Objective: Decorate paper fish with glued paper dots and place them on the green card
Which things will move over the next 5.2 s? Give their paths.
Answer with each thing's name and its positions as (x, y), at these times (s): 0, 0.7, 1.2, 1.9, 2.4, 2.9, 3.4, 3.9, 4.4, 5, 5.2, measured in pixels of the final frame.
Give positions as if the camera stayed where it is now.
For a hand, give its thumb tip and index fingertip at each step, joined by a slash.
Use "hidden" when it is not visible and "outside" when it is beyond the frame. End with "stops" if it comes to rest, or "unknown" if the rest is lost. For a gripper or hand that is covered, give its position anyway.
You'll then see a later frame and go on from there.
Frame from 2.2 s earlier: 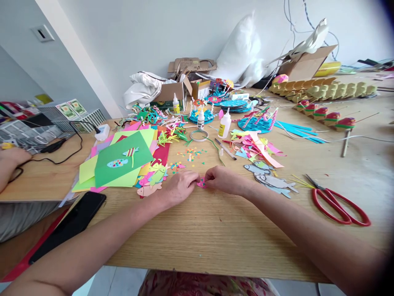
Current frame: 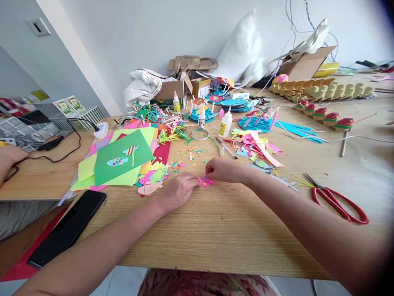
left hand: (192, 183)/(204, 185) (193, 184)/(205, 186) (193, 184)/(204, 186) (192, 185)/(203, 186) (192, 185)/(203, 187) (192, 185)/(202, 187) (192, 185)/(203, 187) (193, 185)/(204, 187) (177, 150)/(181, 149) stops
right hand: (212, 177)/(209, 180) (211, 178)/(208, 180) (210, 180)/(208, 182) (210, 180)/(208, 182) (209, 179)/(206, 182) (209, 181)/(206, 183) (208, 179)/(207, 182) (212, 178)/(208, 181) (215, 172)/(213, 177) (222, 169)/(219, 172) (221, 168)/(219, 171)

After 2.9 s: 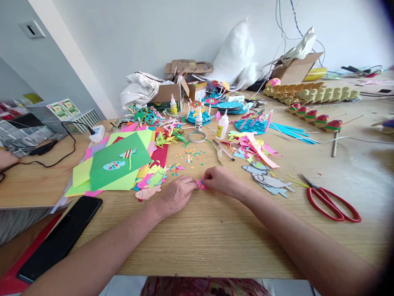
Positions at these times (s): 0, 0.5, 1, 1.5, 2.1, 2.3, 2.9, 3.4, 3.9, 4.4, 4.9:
small orange paper dot: hidden hidden hidden hidden hidden hidden hidden hidden (201, 161) (205, 169) (206, 170)
left hand: (190, 188)/(200, 189) (191, 188)/(202, 190) (191, 188)/(203, 189) (175, 152)/(179, 152) (175, 153)/(177, 155) (174, 152)/(178, 153) (174, 153)/(178, 154) (174, 153)/(175, 154) (202, 163)/(202, 161) (206, 170)/(204, 165) (207, 172)/(206, 168)
right hand: (208, 183)/(204, 185) (207, 182)/(206, 185) (210, 180)/(207, 184) (213, 175)/(212, 179) (220, 171)/(217, 175) (219, 170)/(217, 173) (221, 164)/(220, 164) (220, 165)/(219, 166) (211, 168)/(209, 169) (208, 171)/(206, 171) (210, 172)/(209, 175)

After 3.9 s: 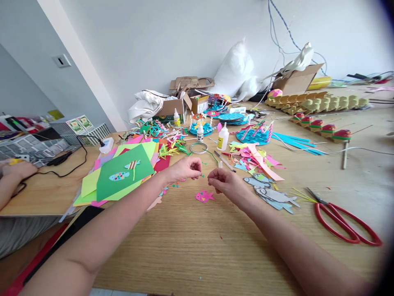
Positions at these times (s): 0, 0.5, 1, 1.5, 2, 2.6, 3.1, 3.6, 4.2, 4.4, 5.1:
small orange paper dot: (201, 173) (204, 181) (206, 182) (206, 182) (205, 184) (206, 184) (206, 192) (203, 194) stops
left hand: (202, 175)/(201, 173) (205, 183)/(204, 178) (207, 184)/(205, 181) (205, 180)/(207, 186) (206, 185)/(205, 186) (205, 185)/(205, 185) (192, 198)/(202, 201) stops
right hand: (210, 181)/(209, 181) (208, 183)/(206, 184) (210, 184)/(208, 187) (210, 183)/(208, 187) (209, 185)/(208, 188) (210, 185)/(207, 188) (212, 192)/(210, 196) (208, 195)/(206, 197) stops

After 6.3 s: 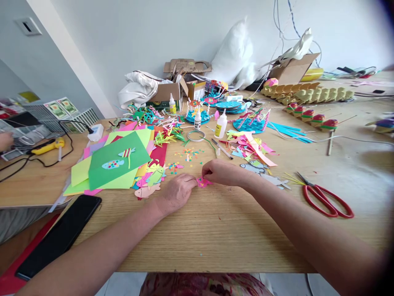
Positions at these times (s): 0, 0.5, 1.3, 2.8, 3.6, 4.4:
left hand: (191, 185)/(199, 187) (190, 184)/(199, 186) (190, 184)/(199, 187) (180, 160)/(184, 160) (182, 152)/(186, 154) (171, 155)/(175, 155)
right hand: (208, 178)/(204, 181) (208, 179)/(204, 182) (208, 178)/(204, 181) (225, 160)/(223, 161) (224, 163)/(221, 165) (220, 167)/(217, 169)

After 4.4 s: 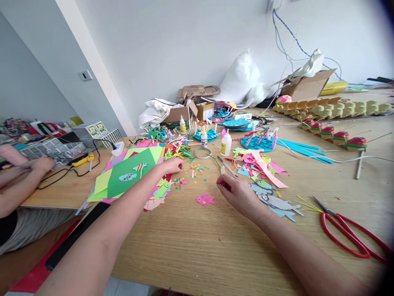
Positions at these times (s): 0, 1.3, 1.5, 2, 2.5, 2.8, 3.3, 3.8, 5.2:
small green paper dot: hidden hidden hidden (214, 181) (216, 184) (216, 183) (216, 184) (216, 185) (205, 194)
left hand: (178, 170)/(182, 170) (179, 172)/(181, 173) (184, 171)/(186, 172) (214, 183)/(214, 183) (213, 184)/(214, 184) (213, 184)/(215, 184) (213, 183)/(212, 185) (210, 185)/(212, 188) (193, 205)/(203, 204)
right hand: (221, 185)/(218, 187) (219, 189)/(216, 192) (218, 188)/(216, 191) (217, 184)/(214, 186) (218, 185)/(218, 189) (218, 184)/(219, 188) (219, 185)/(218, 187) (219, 185)/(218, 188) (210, 194)/(207, 196)

